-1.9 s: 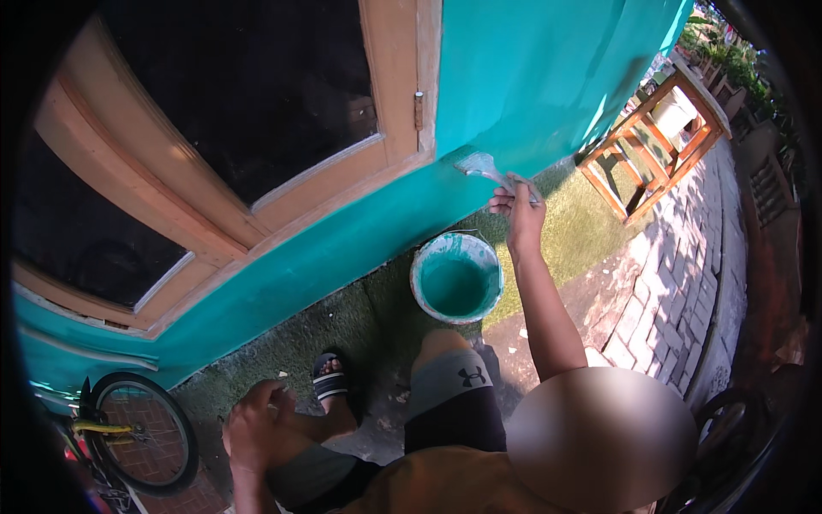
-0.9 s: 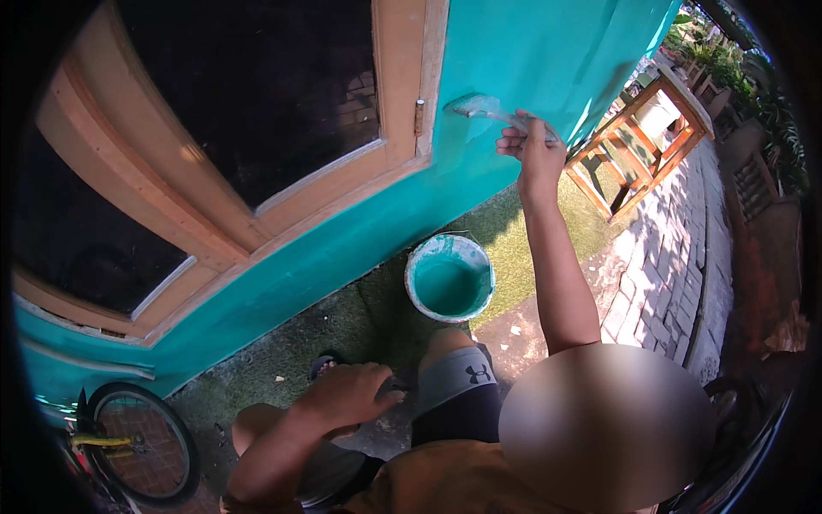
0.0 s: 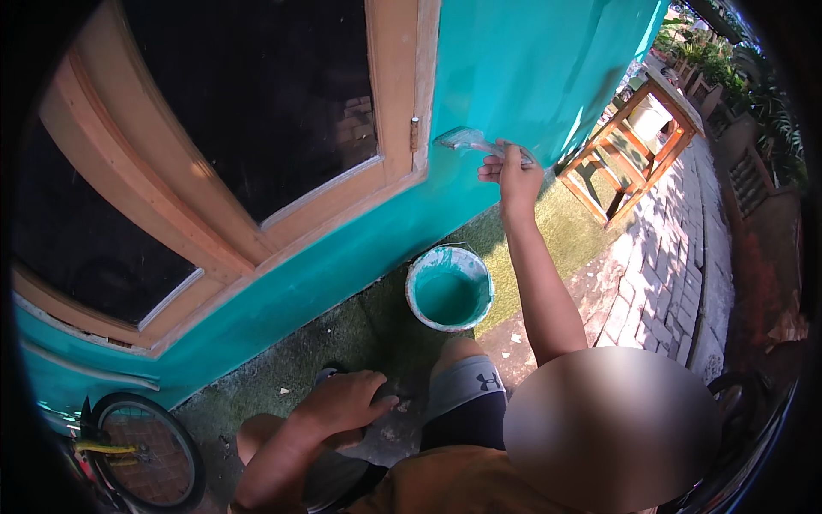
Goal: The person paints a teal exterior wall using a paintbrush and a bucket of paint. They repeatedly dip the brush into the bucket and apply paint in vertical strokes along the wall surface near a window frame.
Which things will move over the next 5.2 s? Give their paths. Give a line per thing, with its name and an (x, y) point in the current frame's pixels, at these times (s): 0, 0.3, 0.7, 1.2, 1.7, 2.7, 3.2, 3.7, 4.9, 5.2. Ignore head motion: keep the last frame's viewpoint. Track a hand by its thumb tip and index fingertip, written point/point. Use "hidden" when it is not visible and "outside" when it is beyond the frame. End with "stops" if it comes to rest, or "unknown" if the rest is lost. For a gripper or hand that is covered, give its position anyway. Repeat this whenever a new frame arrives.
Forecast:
paint-covered flat paintbrush: (480, 145) (502, 83) (496, 103) (489, 124) (517, 53) (486, 154) (468, 214) (518, 96) outside (528, 25)
left hand: (394, 400)/(378, 385) (397, 401)/(382, 383) (395, 394)/(380, 376) (389, 395)/(373, 378) (398, 385)/(383, 368) (418, 41)/(422, 13) unknown
right hand: (510, 144)/(496, 143) (540, 82)/(522, 81) outside (521, 145)/(509, 136) (558, 58)/(538, 53) (509, 162)/(497, 156) (487, 211)/(479, 209) (559, 102)/(541, 100) outside (581, 38)/(559, 33)

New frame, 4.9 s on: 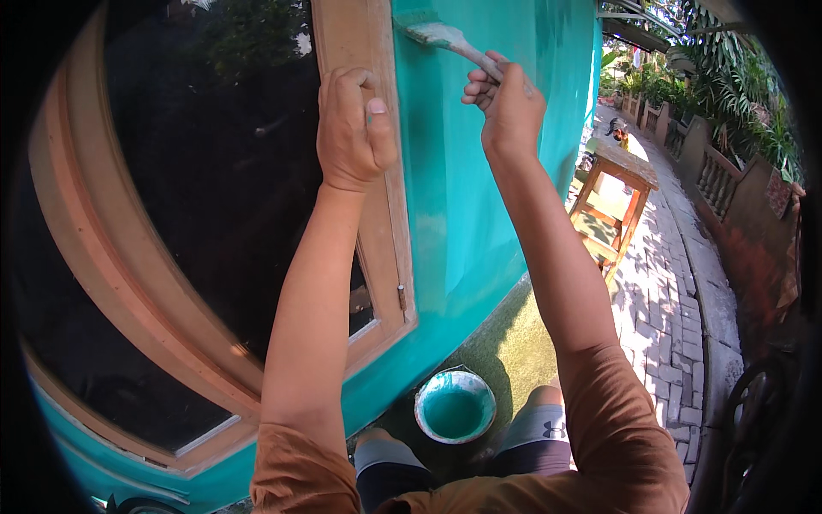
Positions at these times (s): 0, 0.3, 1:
paint-covered flat paintbrush: (460, 46) (478, 189) (498, 75)
right hand: (505, 66)/(487, 57) (521, 190)/(504, 186) (528, 79)/(510, 76)

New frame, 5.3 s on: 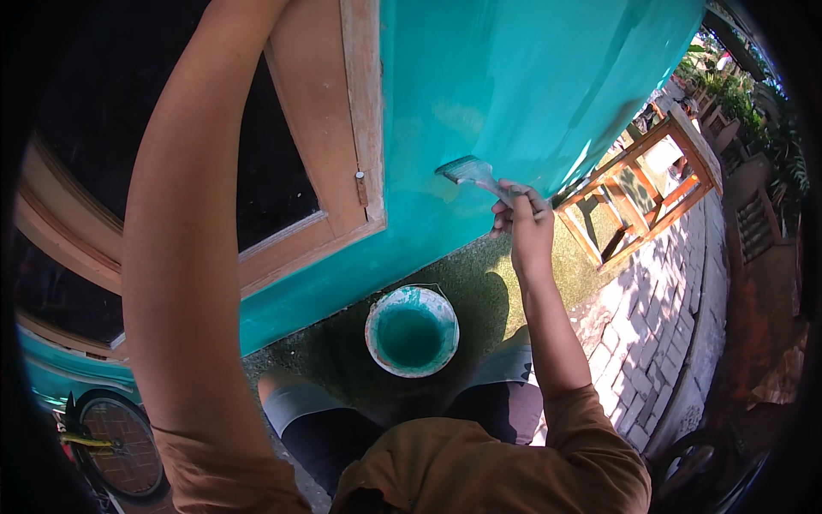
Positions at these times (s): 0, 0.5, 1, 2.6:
paint-covered flat paintbrush: (488, 184) outside (520, 157) hidden
right hand: (515, 189)/(500, 184) (600, 7)/outside (555, 171)/(537, 162) unknown

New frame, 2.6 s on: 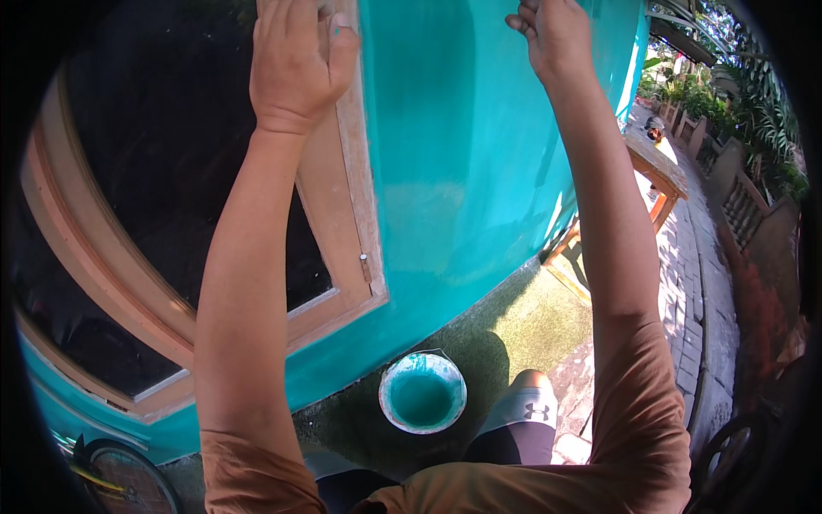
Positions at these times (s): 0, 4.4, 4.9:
right hand: outside (511, 190)/(511, 183) (549, 36)/(551, 30)

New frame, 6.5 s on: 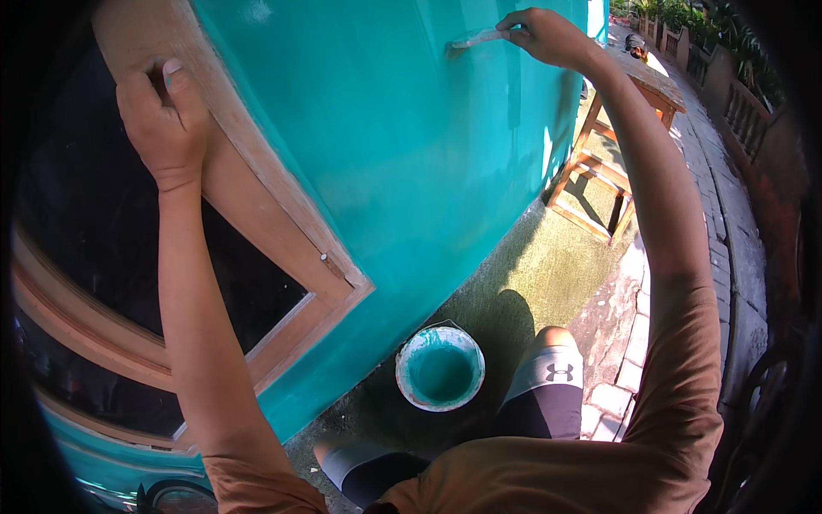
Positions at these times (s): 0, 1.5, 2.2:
paint-covered flat paintbrush: (483, 37) (487, 203) (487, 160)
left hand: (176, 62)/(166, 59) (157, 60)/(146, 64) (153, 63)/(139, 74)
right hand: (508, 33)/(502, 25) (503, 197)/(501, 200) (507, 170)/(501, 182)

